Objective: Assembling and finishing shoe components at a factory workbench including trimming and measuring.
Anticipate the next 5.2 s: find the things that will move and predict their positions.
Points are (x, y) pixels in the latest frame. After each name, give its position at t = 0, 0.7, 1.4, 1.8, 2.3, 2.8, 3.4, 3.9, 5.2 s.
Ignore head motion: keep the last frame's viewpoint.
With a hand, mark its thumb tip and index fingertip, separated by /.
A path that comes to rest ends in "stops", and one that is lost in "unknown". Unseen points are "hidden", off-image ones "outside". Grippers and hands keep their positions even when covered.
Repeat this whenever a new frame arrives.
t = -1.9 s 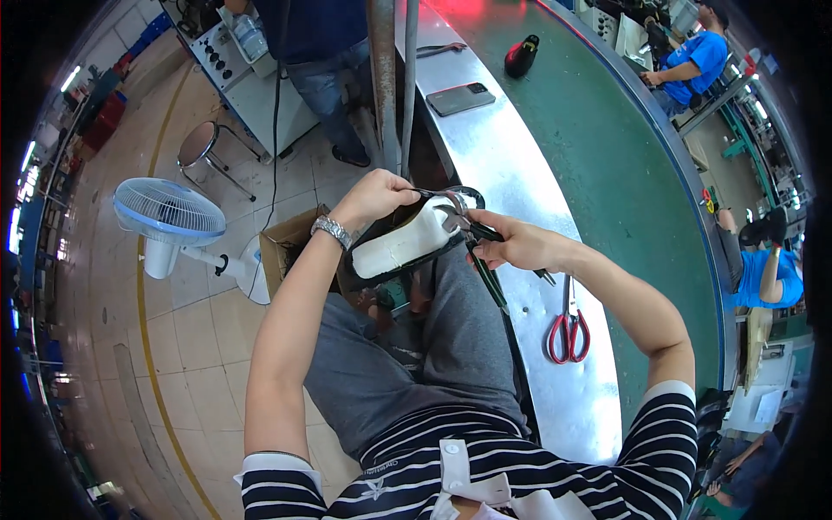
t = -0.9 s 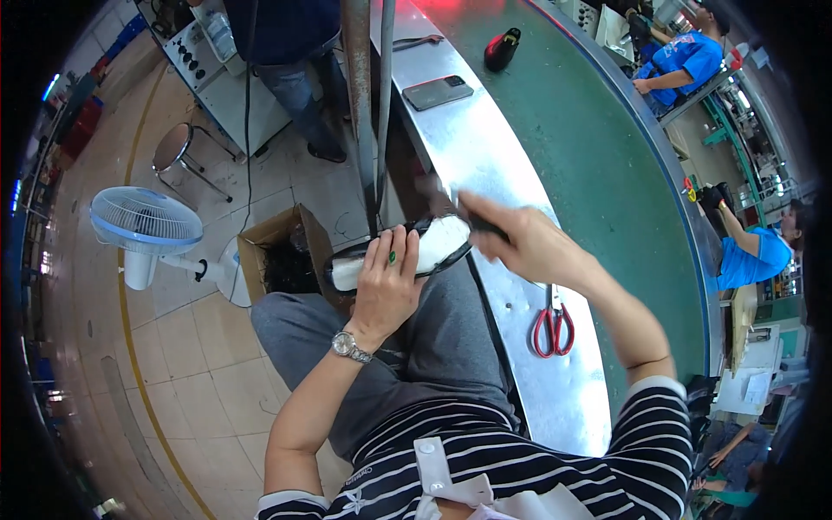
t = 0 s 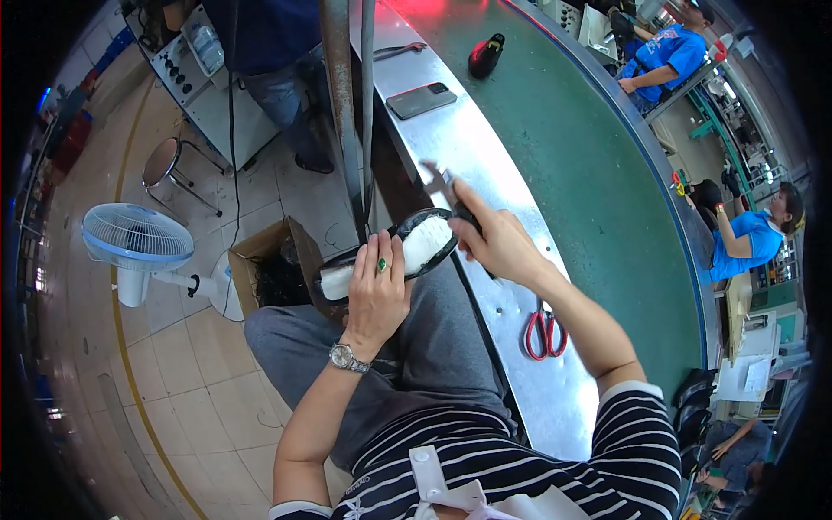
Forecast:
black ankle boot with white insole: (403, 252) (408, 250) (371, 265) (393, 255) (390, 254) (374, 256) (375, 263) (336, 338) (366, 345)
green-handled lasting pliers: (458, 208) (433, 211) (422, 235) (419, 232) (395, 247) (380, 238) (376, 233) (416, 314) (291, 314)
left hand: (407, 280)/(396, 236) (408, 273)/(395, 234) (408, 270)/(397, 236) (383, 275)/(369, 232) (381, 278)/(371, 245) (361, 291)/(349, 252) (362, 297)/(311, 239) (326, 351)/(311, 338) (344, 324)/(348, 292)
right hand: (455, 229)/(456, 185) (443, 243)/(431, 197) (434, 248)/(420, 199) (435, 255)/(414, 205) (410, 262)/(391, 208) (397, 265)/(380, 209) (393, 250)/(375, 202) (421, 337)/(403, 295) (331, 322)/(257, 297)

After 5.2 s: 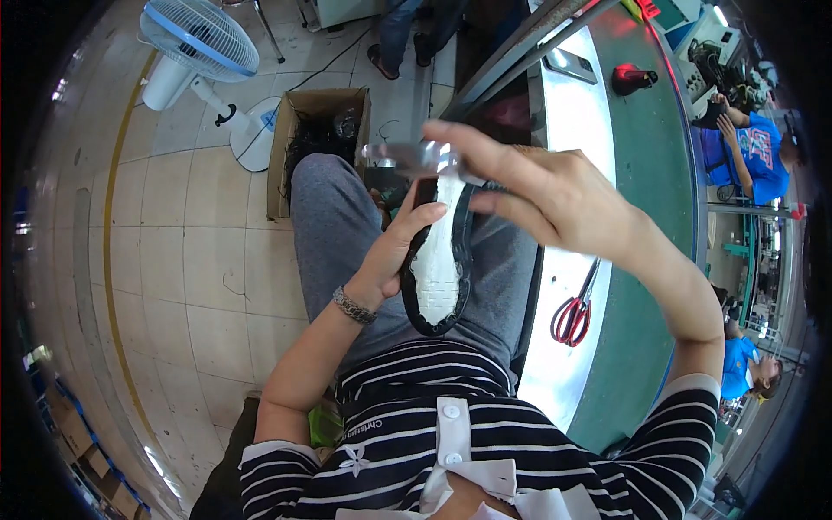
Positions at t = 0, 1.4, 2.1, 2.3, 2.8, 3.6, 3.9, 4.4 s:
black ankle boot with white insole: (438, 247) (441, 239) (442, 228) (440, 239) (440, 241) (441, 233) stops
green-handled lasting pliers: (455, 169) (473, 238) (467, 280) (449, 242) (448, 235) (424, 344) (426, 335) (465, 207)
left hand: (440, 214)/(436, 185) (411, 229)/(432, 208) (424, 246)/(414, 214) (435, 258)/(425, 217) (401, 246)/(435, 231) (448, 306)/(414, 222) (434, 316)/(428, 258) (433, 239)/(425, 194)
right hand: (482, 203)/(440, 124) (504, 256)/(465, 218) (503, 276)/(443, 256) (468, 257)/(425, 217) (469, 256)/(434, 206) (462, 332)/(407, 313) (463, 319)/(411, 297) (479, 246)/(468, 185)

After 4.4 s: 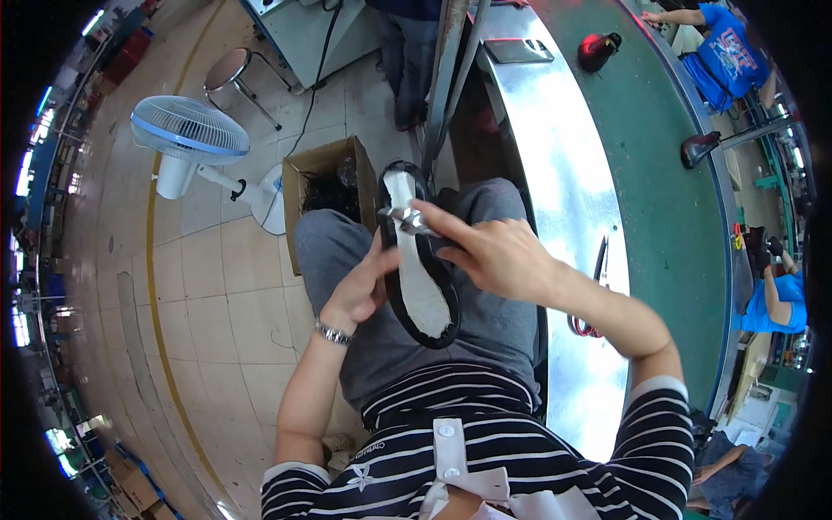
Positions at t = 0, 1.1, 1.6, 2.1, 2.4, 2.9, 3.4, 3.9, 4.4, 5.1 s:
black ankle boot with white insole: (416, 257) (636, 166) (597, 159) (649, 166) (642, 172) (644, 166) (646, 184) (622, 262) (641, 248) (598, 229)
green-handled lasting pliers: (424, 227) (581, 252) stops
left hand: (406, 263)/(403, 224) (584, 233)/(590, 132) (526, 197)/(533, 153) (597, 227)/(599, 145) (588, 238)/(602, 159) (595, 229)/(613, 152) (609, 251)/(616, 173) (582, 225)/(565, 163) (635, 212)/(634, 160) (640, 322)/(665, 312)
right hand: (452, 260)/(421, 206) (589, 219)/(642, 181) (568, 212)/(618, 169) (602, 230)/(639, 181) (624, 199)/(638, 134) (622, 190)/(636, 141) (640, 199)/(628, 184) (630, 295)/(615, 281) (578, 338)/(614, 277) (632, 275)/(606, 256)

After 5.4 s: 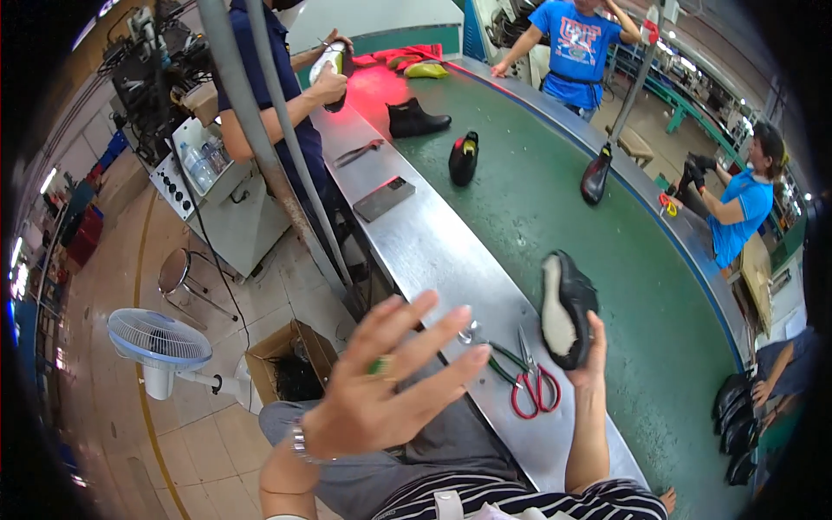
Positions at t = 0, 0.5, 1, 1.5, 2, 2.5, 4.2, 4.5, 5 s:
black ankle boot with white insole: (568, 309) (619, 303) (615, 324) stops
left hand: (454, 391)/(473, 357) outside (139, 516)/(140, 517) (480, 432)/(496, 410) (483, 440)/(487, 427) (481, 437)/(482, 427) (488, 443)/(487, 436) (492, 428)/(491, 420) (489, 436)/(489, 429)
right hand: (594, 312)/(565, 307) (600, 326)/(625, 314) (481, 340)/(492, 312) (390, 394)/(380, 381) (373, 418)/(365, 410) (376, 423)/(372, 418) (384, 417)/(382, 413) stops

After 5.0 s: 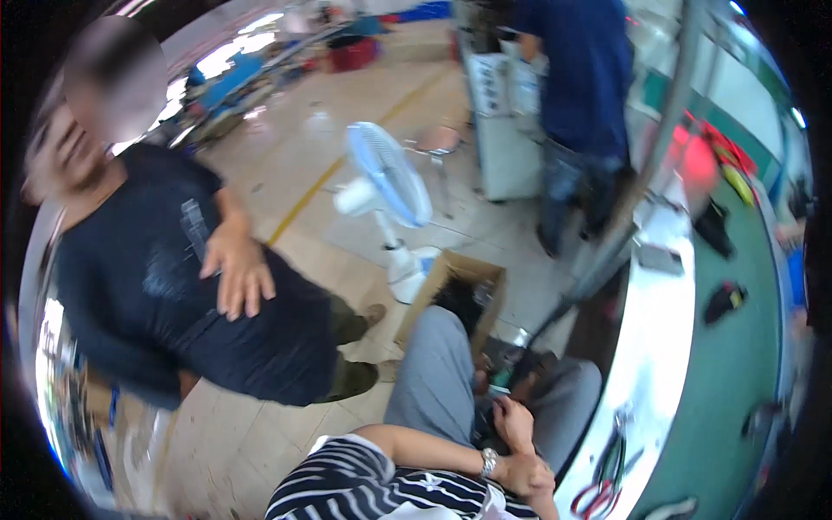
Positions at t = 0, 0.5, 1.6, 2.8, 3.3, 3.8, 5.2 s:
left hand: (541, 495)/(546, 491) (540, 499)/(559, 490) (611, 303)/(643, 320) (610, 400)/(620, 393) stops
right hand: (499, 406)/(499, 401) (453, 407)/(446, 394) (747, 419)/(732, 395) unknown

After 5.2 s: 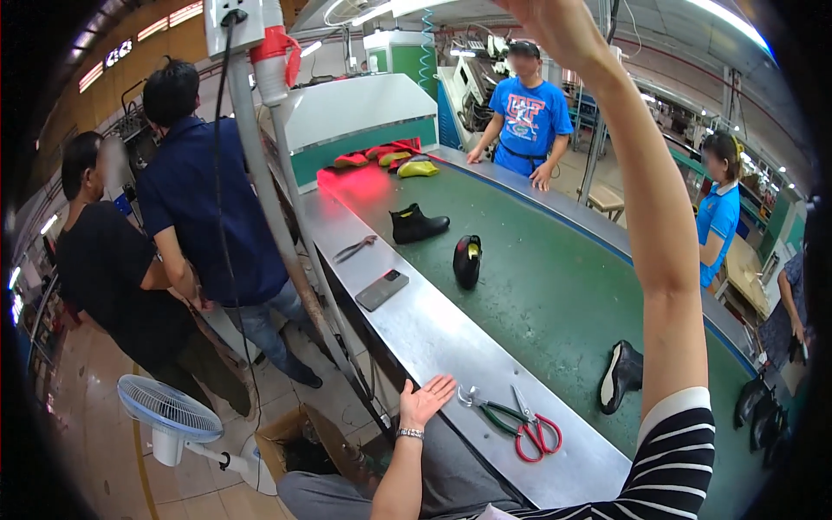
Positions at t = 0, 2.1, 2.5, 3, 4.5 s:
right hand: outside (468, 251)/(450, 228) (499, 176)/(479, 171) (545, 210)/(514, 199) (423, 443)/(419, 434)

